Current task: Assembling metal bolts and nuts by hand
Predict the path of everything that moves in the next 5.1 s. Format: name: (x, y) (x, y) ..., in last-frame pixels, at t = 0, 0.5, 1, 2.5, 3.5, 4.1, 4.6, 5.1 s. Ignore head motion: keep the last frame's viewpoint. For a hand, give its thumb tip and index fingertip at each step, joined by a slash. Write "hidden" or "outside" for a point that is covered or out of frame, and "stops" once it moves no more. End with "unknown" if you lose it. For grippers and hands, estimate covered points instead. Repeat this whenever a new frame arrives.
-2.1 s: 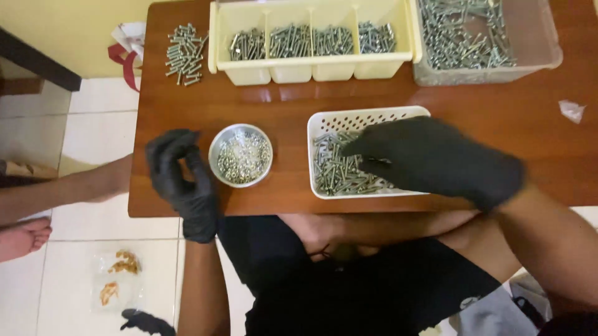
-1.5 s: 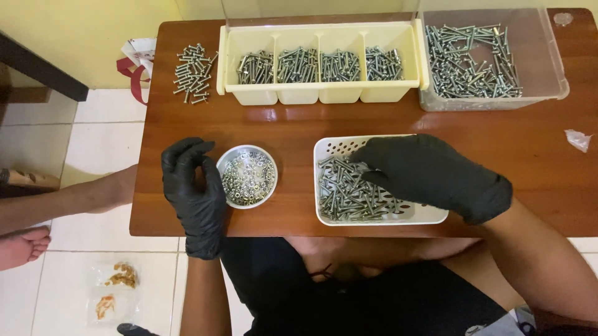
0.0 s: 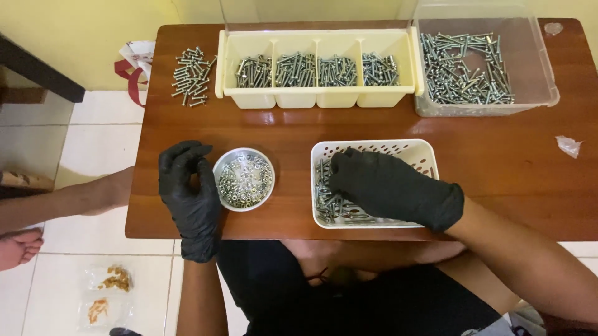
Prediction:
long silver bolt: hidden hidden (346, 176) (397, 103) (412, 85) (397, 104) (383, 112) (384, 114)
left hand: (196, 158)/(204, 147) (267, 187)/(275, 179) (342, 189)/(342, 186) (251, 66)/(246, 65) (258, 61)/(256, 59) (277, 58)/(277, 32) (367, 90)/(356, 58) (374, 93)/(359, 62)
right hand: (342, 195)/(333, 178) (367, 188)/(359, 184) (362, 192)/(343, 166) (388, 120)/(401, 67) (396, 104)/(412, 52) (383, 120)/(404, 63) (372, 127)/(386, 75) (372, 132)/(385, 78)

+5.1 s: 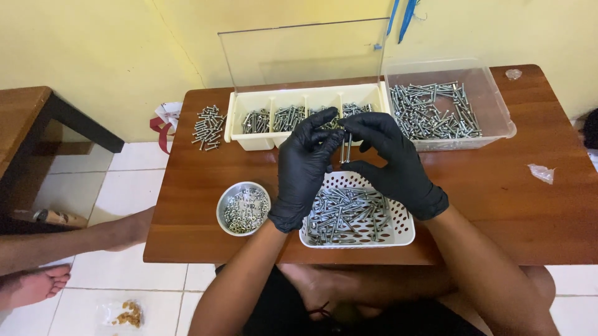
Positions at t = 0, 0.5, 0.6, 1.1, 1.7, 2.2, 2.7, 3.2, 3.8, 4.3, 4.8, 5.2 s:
long silver bolt: (349, 147) (358, 140) (358, 139) (358, 140) (357, 142) (353, 148) (348, 151) (360, 138) (373, 163) (363, 224) (362, 227) (298, 245)
left hand: (342, 132)/(330, 111) (241, 101)/(229, 89) (243, 101)/(231, 91) (279, 107)/(275, 101) (297, 116)/(295, 112) (346, 153)/(346, 147) (346, 158)/(343, 151) (273, 135)/(263, 134) (245, 212)/(248, 206) (243, 211)/(243, 201) (228, 211)/(236, 198) (263, 221)/(252, 202)
right hand: (343, 162)/(345, 121) (348, 151)/(355, 111) (347, 151)/(355, 111) (348, 154)/(354, 112) (348, 155)/(354, 116) (347, 161)/(349, 117) (341, 166)/(343, 123) (354, 151)/(356, 110) (370, 182)/(368, 141) (369, 229)/(363, 215) (367, 226)/(362, 216) (307, 248)/(302, 241)

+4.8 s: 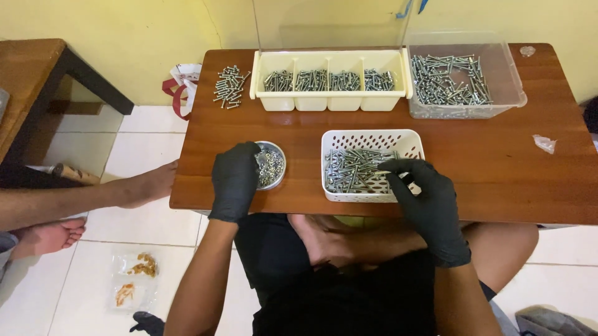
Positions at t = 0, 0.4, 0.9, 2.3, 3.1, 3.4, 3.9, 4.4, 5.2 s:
long silver bolt: (382, 173) (325, 184) (322, 177) (331, 171) (332, 174) (327, 171) (350, 135) (373, 100) (357, 87)
small silver nut: hidden hidden (308, 169) (323, 163) hidden hidden hidden hidden hidden
left hand: (249, 165)/(257, 153) (289, 167)/(279, 151) (307, 168)/(294, 158) (317, 162)/(306, 155) (318, 161)/(311, 139) (330, 167)/(333, 159) (362, 153)/(354, 150) (336, 61)/(333, 65) (350, 89)/(350, 86)
right hand: (387, 172)/(383, 162) (333, 188)/(330, 180) (326, 181)/(323, 174) (329, 174)/(329, 164) (340, 175)/(336, 173) (340, 177)/(335, 174) (346, 179)/(347, 143) (366, 119)/(370, 73) (353, 106)/(355, 60)

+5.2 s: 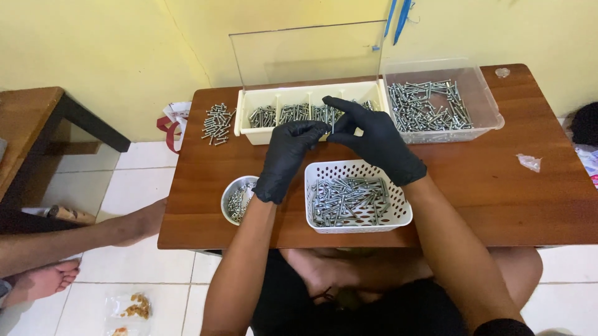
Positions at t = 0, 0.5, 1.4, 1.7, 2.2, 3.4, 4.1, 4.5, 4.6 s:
long silver bolt: (333, 121) (332, 122) (339, 116) (325, 111) hidden hidden hidden hidden hidden
left hand: (326, 124)/(326, 120) (327, 125)/(327, 123) (292, 124)/(288, 121) (194, 186)/(197, 181) (208, 197)/(209, 193) (214, 196)/(198, 175) (212, 162)/(192, 145) (211, 179)/(195, 158) (212, 190)/(195, 166)
right hand: (331, 139)/(328, 98) (331, 140)/(327, 100) (335, 136)/(334, 96) (320, 128)/(317, 94) (306, 113)/(305, 94) (445, 211)/(449, 176) (462, 160)/(484, 140) (462, 181)/(481, 151) (459, 193)/(475, 159)

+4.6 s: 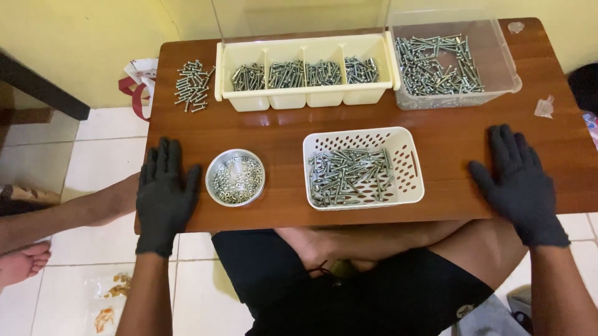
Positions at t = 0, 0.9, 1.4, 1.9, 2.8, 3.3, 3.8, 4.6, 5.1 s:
silver bolt: hidden hidden hidden hidden (336, 202) (356, 187) (376, 173) (373, 105) (377, 77)
left hand: (195, 169)/(172, 141) (166, 148)/(178, 176) (154, 171)/(175, 161) (172, 149)/(188, 168) (336, 207)/(337, 203) (345, 208)/(346, 201) (334, 68)/(322, 72) (323, 63)/(313, 72) (354, 86)/(355, 78)
right hand: (472, 168)/(492, 130) (470, 131)/(461, 172) (475, 140)/(454, 159) (325, 182)/(324, 173) (352, 222)/(345, 196) (347, 226)/(339, 192) (371, 187)/(375, 152) (374, 122)/(376, 81) (368, 91)/(381, 48)

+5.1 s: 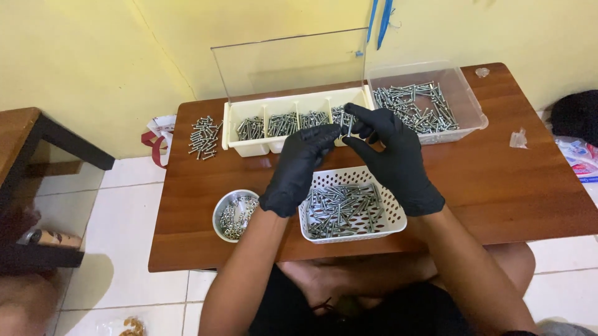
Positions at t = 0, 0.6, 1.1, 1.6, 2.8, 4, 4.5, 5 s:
silver bolt: (350, 126) (344, 130) (363, 132) (398, 179) (423, 186) (287, 242) (293, 245) (294, 250)
left hand: (335, 133)/(337, 126) (334, 136)/(336, 131) (324, 120)/(318, 120) (274, 159)/(277, 146) (246, 214)/(248, 213) (278, 243)/(277, 238) (276, 244)/(276, 241) (280, 247)/(280, 245)
right hand: (345, 137)/(350, 105) (344, 142)/(343, 107) (357, 142)/(360, 111) (390, 190)/(396, 161) (422, 190)/(420, 183) (297, 254)/(295, 240) stops

